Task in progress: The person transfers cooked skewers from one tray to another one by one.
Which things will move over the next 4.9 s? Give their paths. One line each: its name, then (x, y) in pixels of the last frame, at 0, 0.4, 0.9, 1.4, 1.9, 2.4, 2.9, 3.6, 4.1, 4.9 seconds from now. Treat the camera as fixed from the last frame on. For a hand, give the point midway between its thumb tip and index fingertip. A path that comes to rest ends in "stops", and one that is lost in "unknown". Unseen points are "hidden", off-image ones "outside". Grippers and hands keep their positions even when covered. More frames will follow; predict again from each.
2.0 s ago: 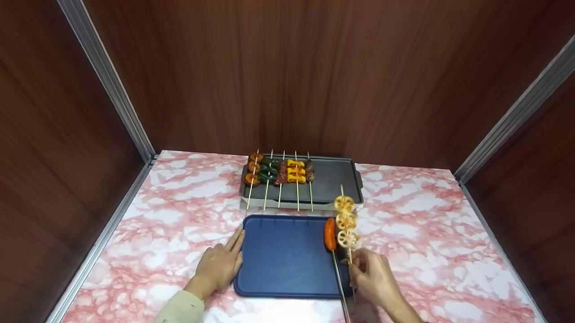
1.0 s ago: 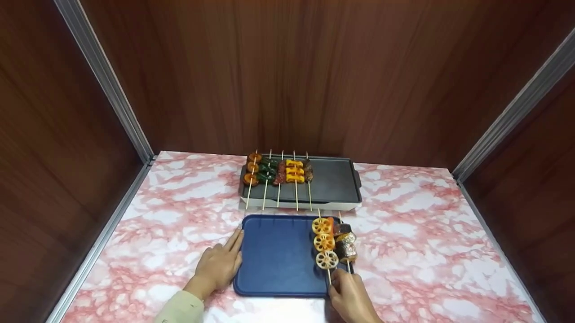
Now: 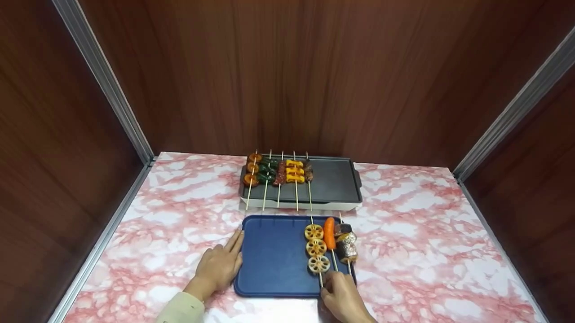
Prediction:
right hand: (328, 286) (329, 284) (332, 282) (331, 281) (329, 281) (340, 273) (363, 229) (342, 188) (319, 193) (322, 196)

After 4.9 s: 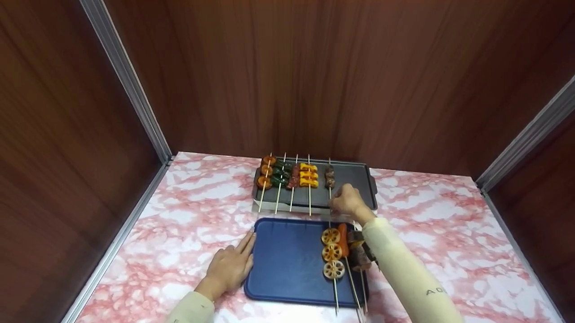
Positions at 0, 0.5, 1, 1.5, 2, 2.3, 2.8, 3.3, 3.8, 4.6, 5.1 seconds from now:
brown meat skewer: (330, 178) (345, 175) (366, 177) (380, 182) (380, 199) (373, 209) (358, 227) (336, 241) (325, 249) (322, 251) (321, 251)
right hand: (335, 202) (354, 207) (373, 211) (385, 219) (386, 241) (382, 254) (367, 269) (347, 283) (339, 287) (333, 287) (330, 286)

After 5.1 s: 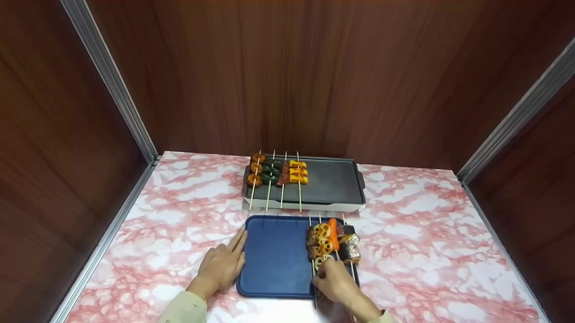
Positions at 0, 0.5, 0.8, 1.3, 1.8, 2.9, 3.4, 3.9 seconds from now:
left hand: (251, 239) (251, 239) (251, 239) (252, 239) (252, 239) (265, 225) (306, 197) (310, 193)
right hand: (322, 280) (327, 271) (335, 265) (351, 256) (364, 267) (360, 273) stops

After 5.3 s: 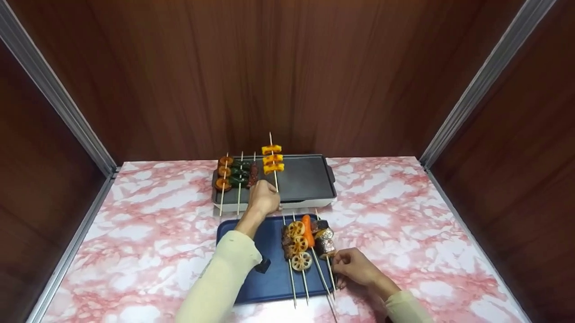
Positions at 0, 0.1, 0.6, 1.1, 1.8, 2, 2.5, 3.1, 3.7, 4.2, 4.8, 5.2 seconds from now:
yellow chunk skewer: (273, 160) (273, 159) (270, 179) (273, 214) (276, 242) stops
left hand: (281, 192) (281, 192) (279, 218) (281, 254) (283, 281) (283, 283) (284, 283) (284, 283) (269, 236) (262, 195) stops

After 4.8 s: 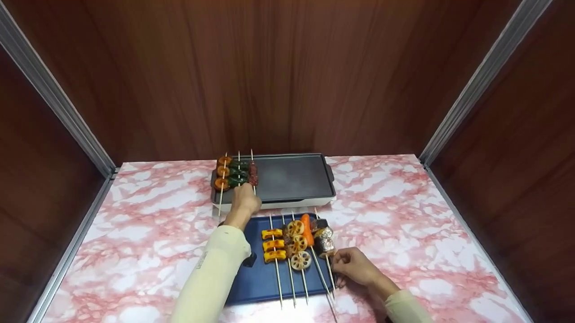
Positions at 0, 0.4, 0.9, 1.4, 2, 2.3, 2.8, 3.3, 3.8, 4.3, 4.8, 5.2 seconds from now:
red meat skewer: (253, 174) (254, 175) (255, 166) (257, 168) (260, 200) (262, 220) (261, 242) (257, 246) stops
left hand: (259, 195) (260, 196) (261, 194) (264, 198) (265, 234) (266, 256) (266, 279) stops

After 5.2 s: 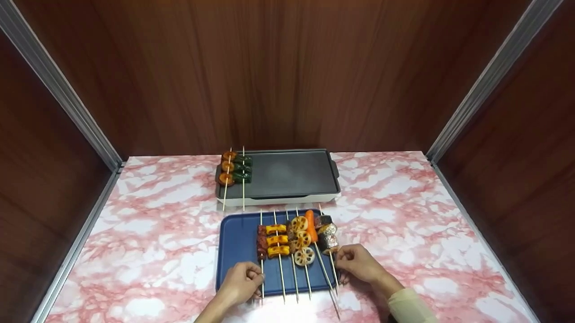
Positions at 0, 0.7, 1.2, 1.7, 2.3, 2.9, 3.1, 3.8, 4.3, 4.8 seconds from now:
green pepper skewer: (243, 168) (243, 168) (243, 168) (243, 169) (243, 165) (252, 171) (255, 187) (250, 229) (249, 236) (250, 241)
left hand: (268, 273) (256, 234) (246, 188) (247, 198) (252, 198) (260, 209) (263, 224) (255, 270) (255, 278) (253, 282)

